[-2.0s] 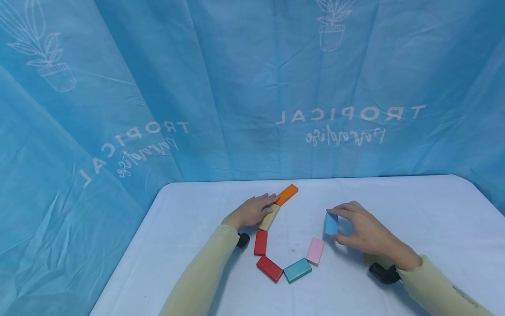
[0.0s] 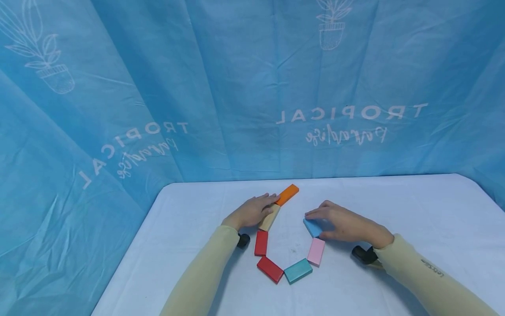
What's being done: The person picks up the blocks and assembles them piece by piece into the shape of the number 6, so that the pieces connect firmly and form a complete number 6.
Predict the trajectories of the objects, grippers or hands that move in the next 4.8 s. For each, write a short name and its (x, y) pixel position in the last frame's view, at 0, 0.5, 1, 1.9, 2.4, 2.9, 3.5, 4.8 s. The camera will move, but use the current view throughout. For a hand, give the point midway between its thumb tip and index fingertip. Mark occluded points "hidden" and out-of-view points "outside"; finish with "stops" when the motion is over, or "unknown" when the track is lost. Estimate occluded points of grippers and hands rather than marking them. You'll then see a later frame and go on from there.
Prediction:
right hand: (306, 226) (308, 226) (306, 225) (320, 223) (341, 228) (357, 240) (369, 252) (362, 254)

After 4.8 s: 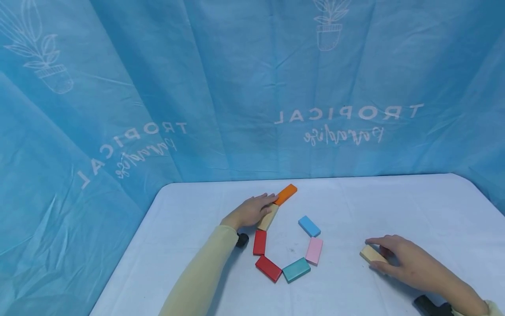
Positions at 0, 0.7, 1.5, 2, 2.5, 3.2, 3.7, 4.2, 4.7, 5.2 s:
natural wood block: (374, 257) (375, 260) (365, 255) (352, 249) (338, 244) (317, 236) (302, 231) (292, 229) (286, 227) (282, 227)
right hand: (359, 253) (364, 259) (352, 255) (340, 249) (327, 243) (308, 235) (293, 230) (284, 227) (278, 226) (274, 228)

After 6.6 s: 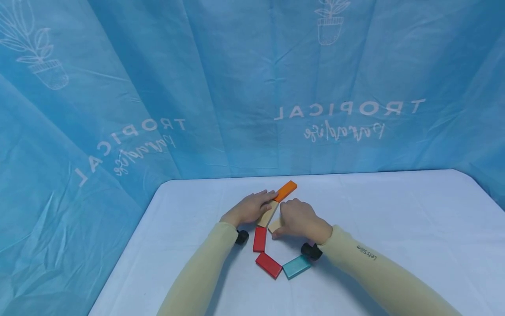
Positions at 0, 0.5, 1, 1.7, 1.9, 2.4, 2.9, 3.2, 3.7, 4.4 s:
right hand: (272, 227) (273, 228) (275, 227) (294, 214) (299, 217) (304, 221) (302, 221) (299, 222) stops

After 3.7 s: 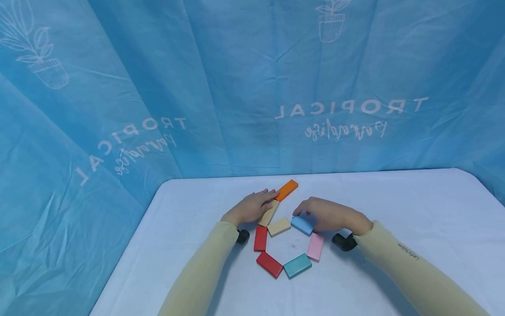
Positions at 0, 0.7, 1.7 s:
right hand: (297, 222) (296, 223) (310, 247)

